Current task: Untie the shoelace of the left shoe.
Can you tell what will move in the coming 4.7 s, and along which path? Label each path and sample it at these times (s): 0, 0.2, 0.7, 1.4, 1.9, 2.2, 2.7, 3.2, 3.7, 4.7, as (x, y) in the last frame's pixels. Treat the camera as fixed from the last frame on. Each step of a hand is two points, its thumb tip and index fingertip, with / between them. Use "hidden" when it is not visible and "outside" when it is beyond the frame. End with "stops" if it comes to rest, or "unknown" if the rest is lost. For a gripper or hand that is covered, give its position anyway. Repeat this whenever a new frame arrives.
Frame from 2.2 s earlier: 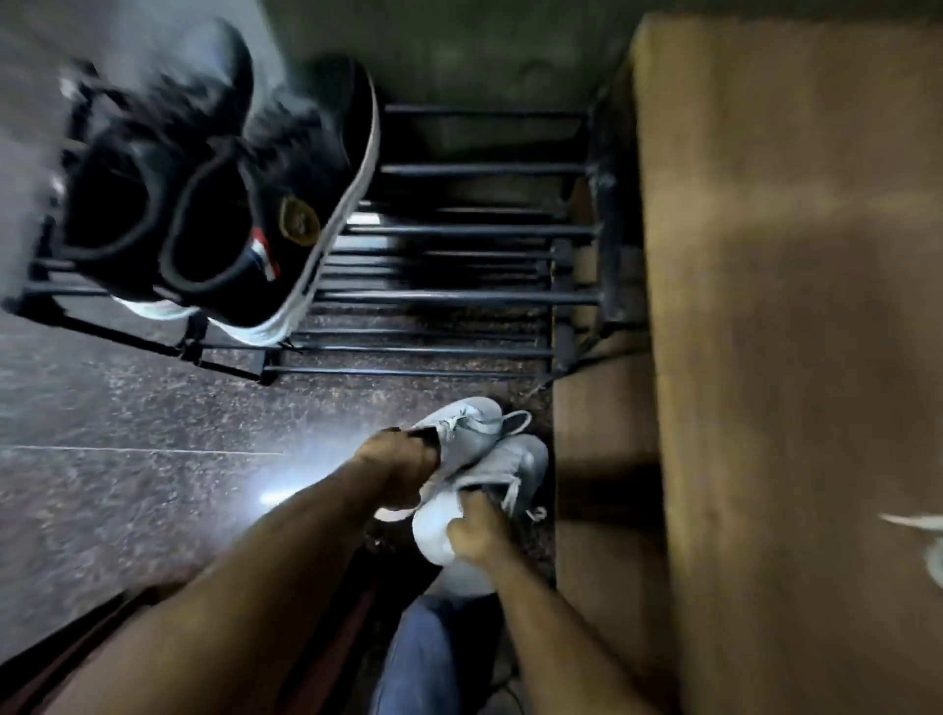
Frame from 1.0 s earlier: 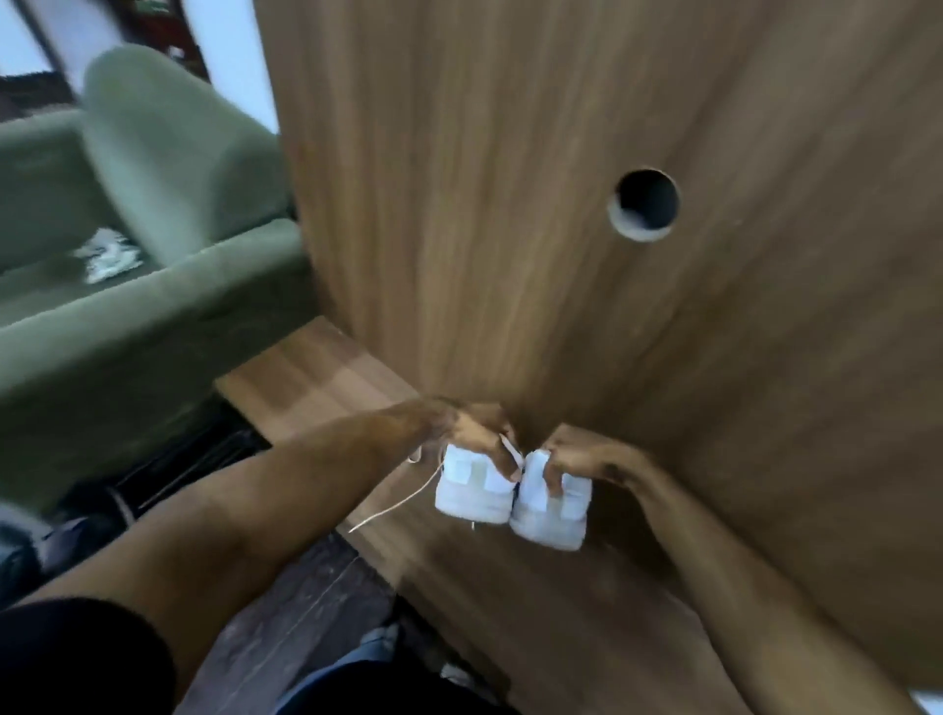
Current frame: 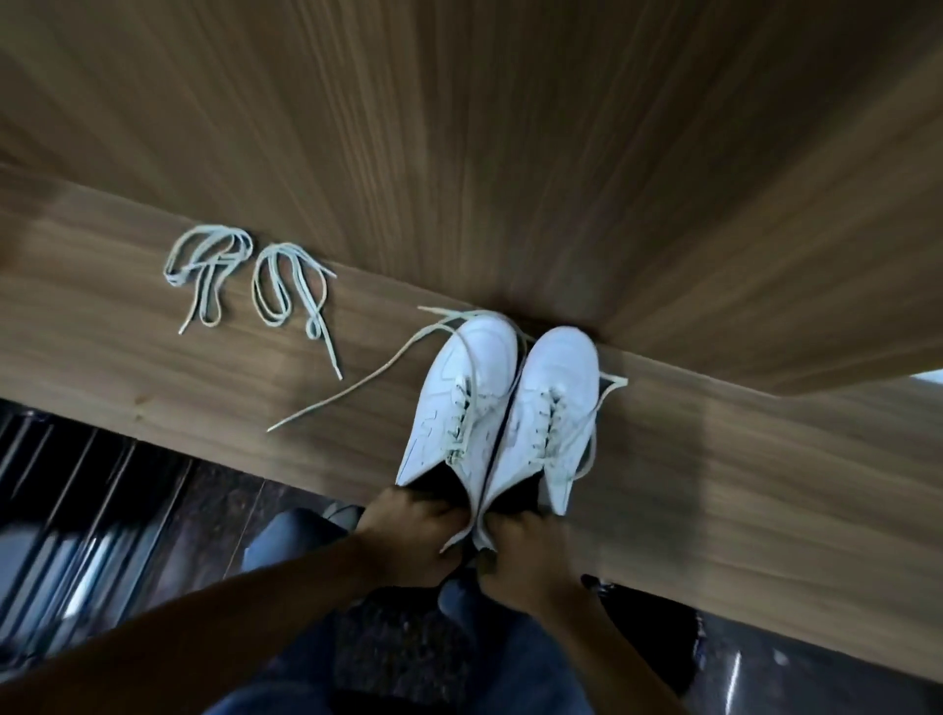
white sneaker: (454, 431) (451, 433) (441, 499) (430, 511) (432, 489) (432, 492) (432, 518) stops
white sneaker: (542, 439) (539, 442) (534, 474) (536, 473) (530, 486) (574, 497) (588, 507) stops
white shoelace threaded in a sneaker: (460, 391) (457, 405) (455, 429) (442, 429) (442, 429) (442, 429) (442, 454) (419, 439) (434, 437) (466, 421)
left hand: (462, 544)/(451, 532) (458, 538)/(443, 536) (465, 539)/(452, 519) (469, 539)/(448, 516) (439, 462)/(444, 423) (414, 457)/(439, 425) (428, 467)/(442, 461) (382, 326)/(386, 336) (413, 432)/(401, 385) (442, 356)/(441, 296)
right hand: (489, 558)/(503, 557) (491, 550)/(509, 547) (482, 532)/(488, 535) (478, 530)/(485, 511) (472, 539)/(489, 516) (535, 548)/(553, 542) (444, 489)/(461, 464) (460, 483)/(470, 467) (470, 497)/(470, 444) (471, 492)/(471, 453)

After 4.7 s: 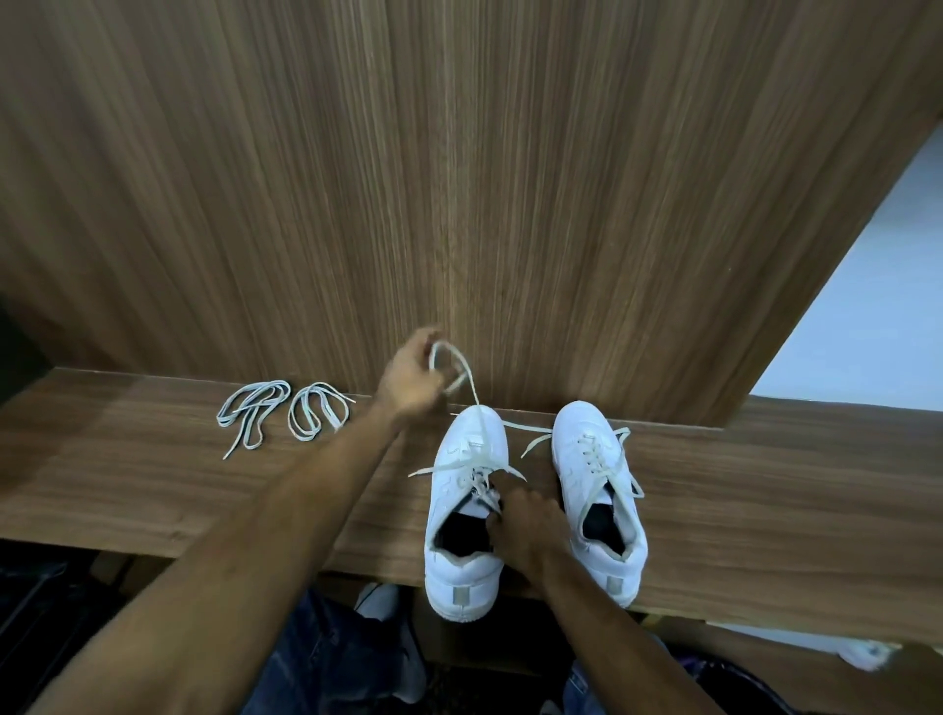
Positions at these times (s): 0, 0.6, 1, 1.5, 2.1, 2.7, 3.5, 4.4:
white shoelace threaded in a sneaker: (479, 442) (467, 473) (467, 475) (472, 472) (472, 472) (472, 472) (473, 473) (479, 477)
left hand: (454, 373)/(447, 338) (471, 494)/(464, 501) (371, 373)/(369, 387) (462, 483)/(458, 459) (439, 488)/(462, 463) (432, 472)/(437, 474) (460, 470)/(457, 451) (478, 484)/(473, 486)
right hand: (495, 510)/(488, 479) (473, 497)/(478, 496) (542, 362)/(548, 372) (485, 493)/(496, 485) (504, 497)/(506, 466) (504, 496)/(502, 462) (499, 494)/(502, 466) (500, 496)/(500, 470)

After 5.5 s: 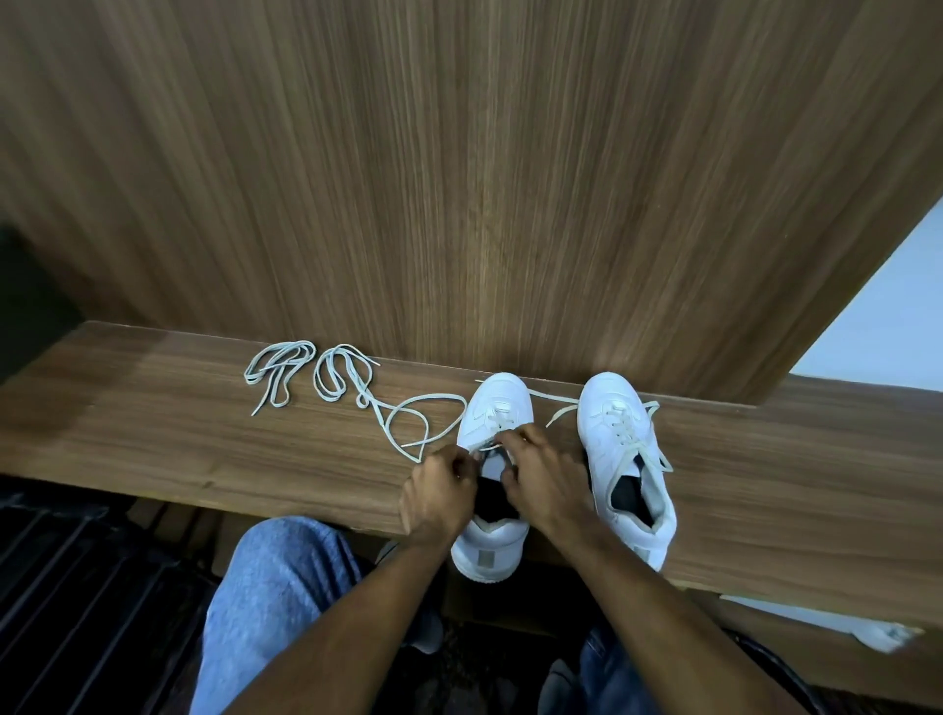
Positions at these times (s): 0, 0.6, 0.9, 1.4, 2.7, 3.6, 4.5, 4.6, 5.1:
white shoelace threaded in a sneaker: (486, 442) (485, 441) (499, 430) (483, 435) (495, 441) (503, 448) (487, 431) (478, 434) (504, 449)
left hand: (476, 448)/(469, 461) (473, 448)/(465, 461) (470, 448)/(465, 461) (471, 448)/(466, 460) (470, 450)/(466, 461) (493, 443)/(490, 434) (446, 387)/(444, 394) (406, 379)/(409, 386) (489, 436)/(481, 438)
right hand: (509, 464)/(496, 433) (489, 446)/(489, 432) (535, 397)/(528, 399) (487, 445)/(485, 446) (504, 461)/(517, 436) (519, 456)/(521, 457) (522, 457)/(525, 461) stops

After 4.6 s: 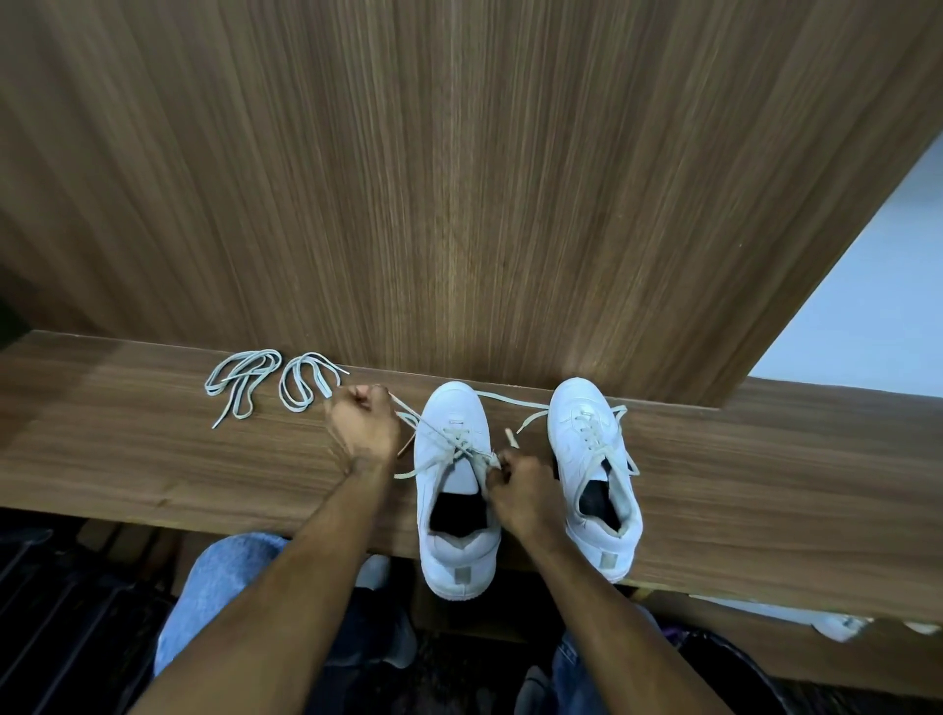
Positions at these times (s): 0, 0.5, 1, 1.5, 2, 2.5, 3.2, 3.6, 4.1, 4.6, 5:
white shoelace threaded in a sneaker: (448, 442) (474, 457) (462, 449) (451, 441) (460, 447) (441, 441) (448, 439) (461, 438) stops
left hand: (374, 388)/(376, 395) (458, 444)/(451, 446) (448, 420)/(437, 399) (398, 374)/(399, 376) (468, 464)/(445, 468) (433, 458)/(424, 486) (434, 462)/(423, 472) stops
right hand: (492, 466)/(495, 471) (494, 465)/(497, 470) (492, 463)/(497, 469) (494, 462)/(498, 474) (494, 471)/(497, 475) (451, 463)/(450, 443) (443, 454)/(443, 457) (479, 428)/(488, 394) (500, 383)/(497, 387) (451, 477)/(458, 460) (506, 392)/(501, 400)

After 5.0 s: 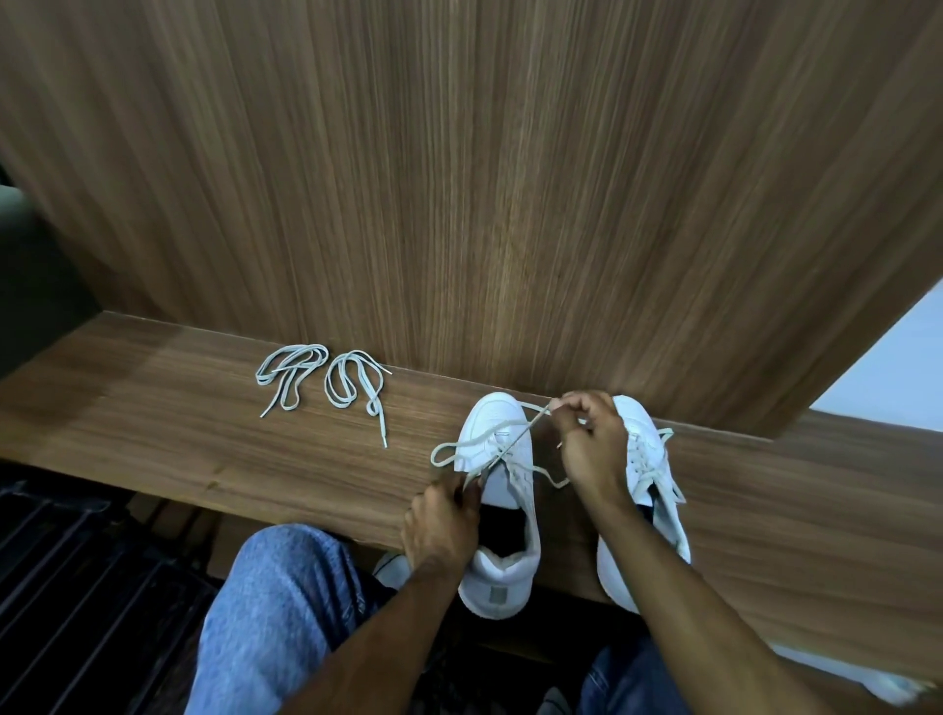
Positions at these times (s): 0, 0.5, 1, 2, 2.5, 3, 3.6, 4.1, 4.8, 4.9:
left hand: (475, 476)/(466, 480) (477, 472)/(465, 486) (474, 475)/(470, 485) (503, 456)/(498, 446) (479, 430)/(464, 420) (425, 399)/(433, 401) (501, 440)/(495, 438) (500, 437)/(486, 403) (505, 419)/(501, 411) (510, 455)/(503, 443)
right hand: (556, 406)/(552, 414) (511, 463)/(524, 441) (538, 476)/(533, 471) (533, 473)/(532, 462) (533, 476)/(534, 453) (535, 476)/(534, 460) (534, 477)/(532, 464) stops

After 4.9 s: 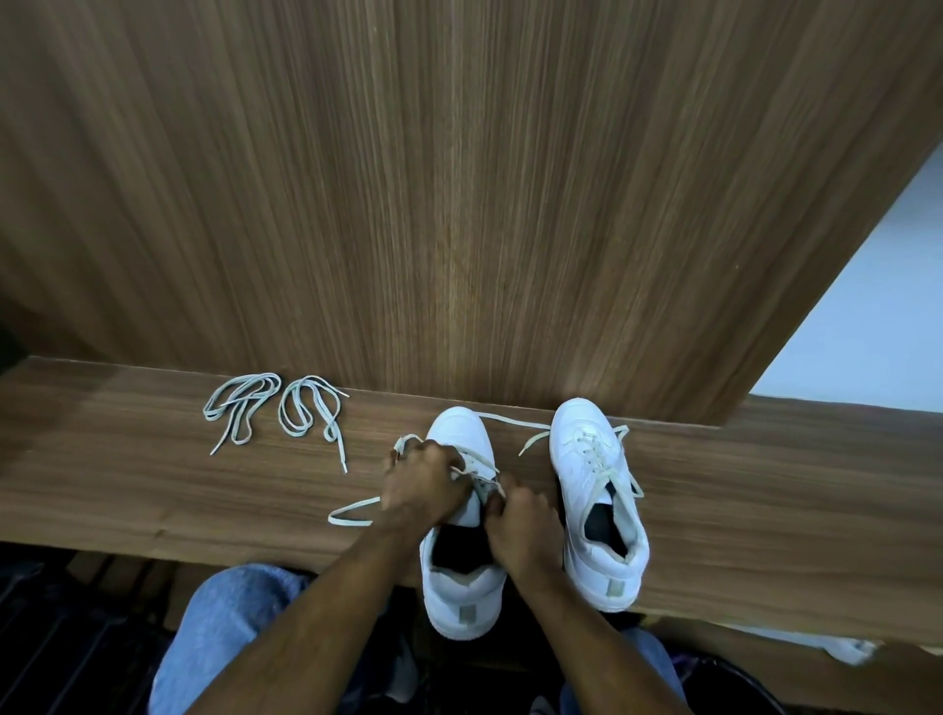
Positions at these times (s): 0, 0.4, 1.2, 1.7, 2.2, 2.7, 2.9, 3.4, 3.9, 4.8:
white shoelace threaded in a sneaker: (470, 467) (452, 467) (449, 467) (468, 465) (443, 467) (451, 464) (447, 465) (473, 460) (450, 470) (460, 463)
left hand: (471, 468)/(464, 457) (412, 406)/(417, 403) (440, 484)/(432, 513) (436, 488)/(427, 502) (436, 486)/(428, 501) (436, 491)/(431, 496) (439, 489)/(431, 496) (438, 490)/(429, 497) (438, 490)/(430, 500) (428, 496)/(440, 482)
right hand: (495, 490)/(494, 481) (495, 487)/(496, 480) (484, 488)/(471, 448) (506, 453)/(502, 449) (459, 468)/(452, 467) (462, 471)/(464, 451) (461, 499)/(463, 484) (561, 390)/(565, 380) (470, 464)/(465, 470) (503, 483)/(491, 466)

